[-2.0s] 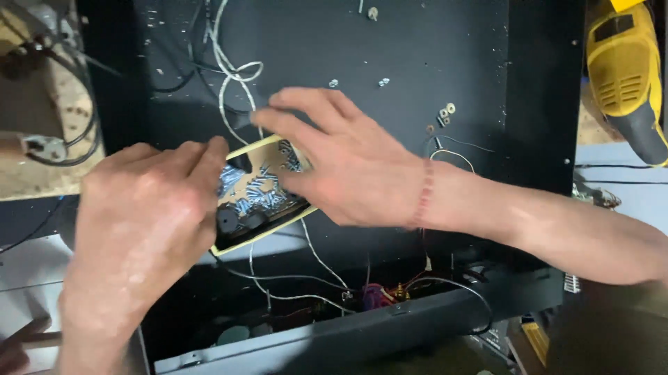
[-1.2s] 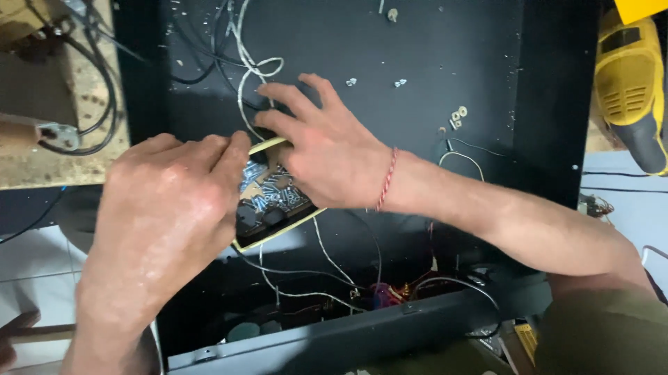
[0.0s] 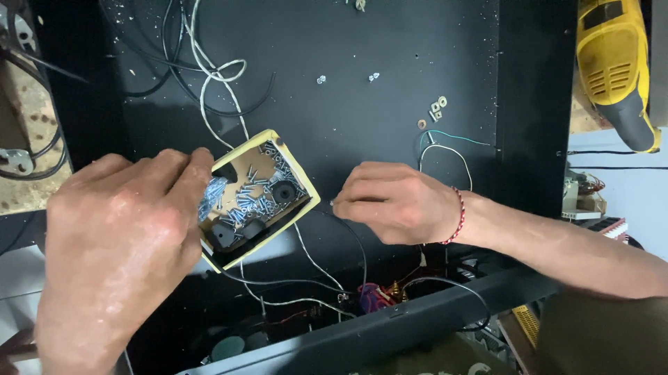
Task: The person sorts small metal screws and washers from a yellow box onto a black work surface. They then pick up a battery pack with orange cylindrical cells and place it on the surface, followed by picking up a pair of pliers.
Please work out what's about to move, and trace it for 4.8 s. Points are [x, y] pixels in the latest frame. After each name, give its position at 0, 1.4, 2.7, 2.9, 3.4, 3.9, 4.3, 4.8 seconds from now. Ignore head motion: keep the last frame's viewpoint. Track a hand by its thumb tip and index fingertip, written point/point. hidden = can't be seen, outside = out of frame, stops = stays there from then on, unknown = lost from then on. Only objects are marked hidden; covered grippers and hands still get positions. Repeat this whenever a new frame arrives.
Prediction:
left hand: [169, 195]/[199, 160] [178, 209]/[201, 152] [173, 206]/[200, 154] [176, 207]/[197, 167] [167, 189]/[179, 170] [163, 186]/[180, 170] [167, 190]/[180, 167] [167, 193]/[180, 168]
right hand: [345, 208]/[339, 214] [346, 201]/[346, 217] [325, 203]/[356, 213] [333, 196]/[354, 214] [334, 209]/[357, 204] [352, 205]/[342, 205] [328, 195]/[359, 213] [382, 185]/[394, 198]

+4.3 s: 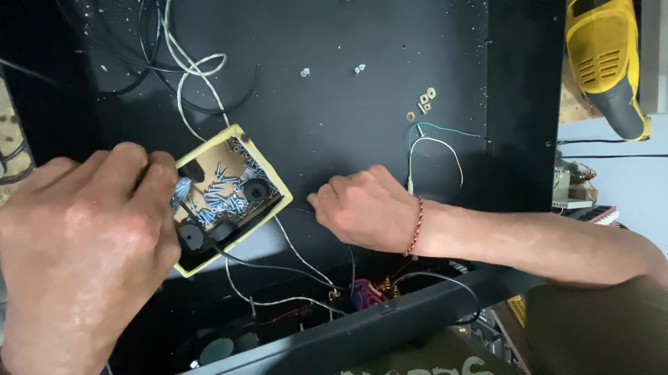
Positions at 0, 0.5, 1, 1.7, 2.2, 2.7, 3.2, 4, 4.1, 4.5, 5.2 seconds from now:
yellow box of screws: [219, 200] [219, 201] [215, 204] [212, 205] [209, 206] [208, 207] [210, 205] [183, 198] [180, 196] [192, 159] [181, 165]
left hand: [144, 193]/[157, 169] [144, 197]/[157, 169] [145, 203]/[152, 179] [146, 205]/[151, 176] [149, 207]/[152, 175] [149, 212]/[152, 180] [150, 203]/[154, 176] [143, 199]/[149, 163] [149, 196]/[149, 168] [130, 167]/[138, 152] outside
right hand: [316, 192]/[347, 211] [370, 181]/[382, 194] [366, 185]/[364, 197] [361, 190]/[358, 205] [360, 188]/[324, 200] [358, 194]/[314, 208] [357, 184]/[321, 189] [369, 191]/[323, 187] [376, 176]/[328, 166] [448, 107]/[411, 73] [459, 15]/outside

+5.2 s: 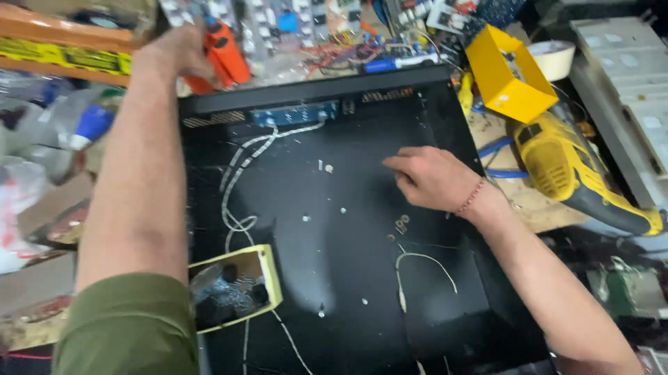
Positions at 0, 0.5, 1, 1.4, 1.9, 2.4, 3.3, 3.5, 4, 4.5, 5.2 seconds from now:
battery pack with orange cylindrical cells: [217, 57] [201, 28] [279, 134] [326, 211] [335, 245] [335, 254] [343, 274] [343, 272] [342, 271] [338, 271] [346, 264]
left hand: [215, 84]/[207, 42] [205, 33]/[183, 19] [250, 179]/[269, 134] [334, 247]/[303, 196] [355, 309]/[288, 215] [355, 307]/[333, 206] [340, 300]/[347, 236] [338, 296]/[349, 233] [336, 302]/[349, 233] [333, 304]/[344, 230] [340, 298]/[348, 227]
right hand: [402, 175]/[384, 162] [399, 178]/[387, 169] [398, 178]/[384, 166] [410, 163]/[371, 158] [363, 250]/[348, 203] [351, 214]/[347, 227] [369, 212]/[374, 180] [368, 214]/[373, 181] [368, 221]/[368, 187] [369, 225]/[365, 191] [380, 212]/[378, 184]

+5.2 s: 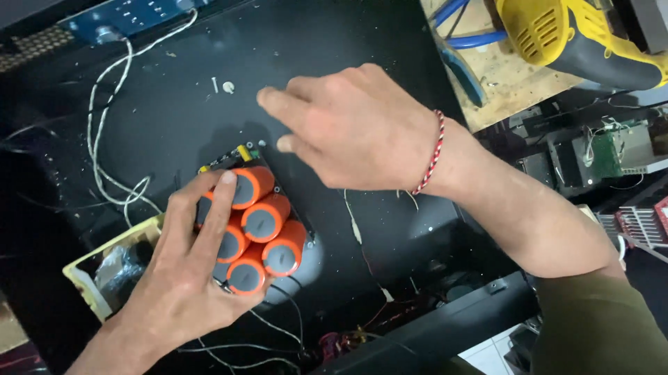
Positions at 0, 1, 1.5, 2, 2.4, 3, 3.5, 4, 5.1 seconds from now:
battery pack with orange cylindrical cells: [250, 224] [233, 235] [237, 231] [239, 226] [237, 225] [234, 226] [235, 225] [243, 229] [191, 210]
left hand: [262, 260]/[229, 180] [77, 200]/outside [104, 191]/[39, 150] [105, 191]/[49, 155] [98, 192]/[37, 147] [100, 193]/[39, 145] unknown
right hand: [286, 141]/[271, 100] [259, 278]/[195, 212] [261, 269]/[214, 201] [255, 268]/[223, 194] [255, 267]/[217, 195] [255, 262]/[205, 195] [259, 261]/[200, 199] [316, 241]/[215, 196] [370, 202]/[346, 156]

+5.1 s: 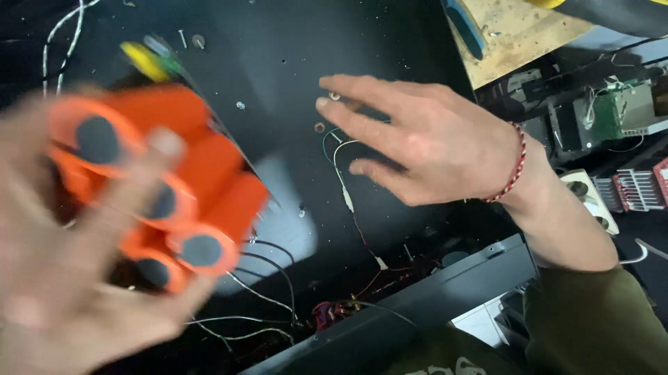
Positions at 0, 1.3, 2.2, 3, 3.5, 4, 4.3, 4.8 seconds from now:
battery pack with orange cylindrical cells: [157, 177] [74, 102] [86, 130] stops
pliers with blue-green handles: [464, 28] [464, 28] hidden [348, 146] [318, 214] stops
left hand: [193, 206]/[151, 173] [144, 163]/[25, 52] [223, 346]/[227, 326] [217, 344]/[221, 324] [209, 350]/[219, 322] [212, 349]/[220, 323] [213, 350]/[223, 324] [217, 349]/[224, 315]
right hand: [354, 164]/[326, 111] outside [432, 46]/outside [397, 168]/[415, 161] [363, 208]/[364, 205] [359, 203]/[370, 219] [359, 193]/[372, 202] [368, 192]/[373, 200]

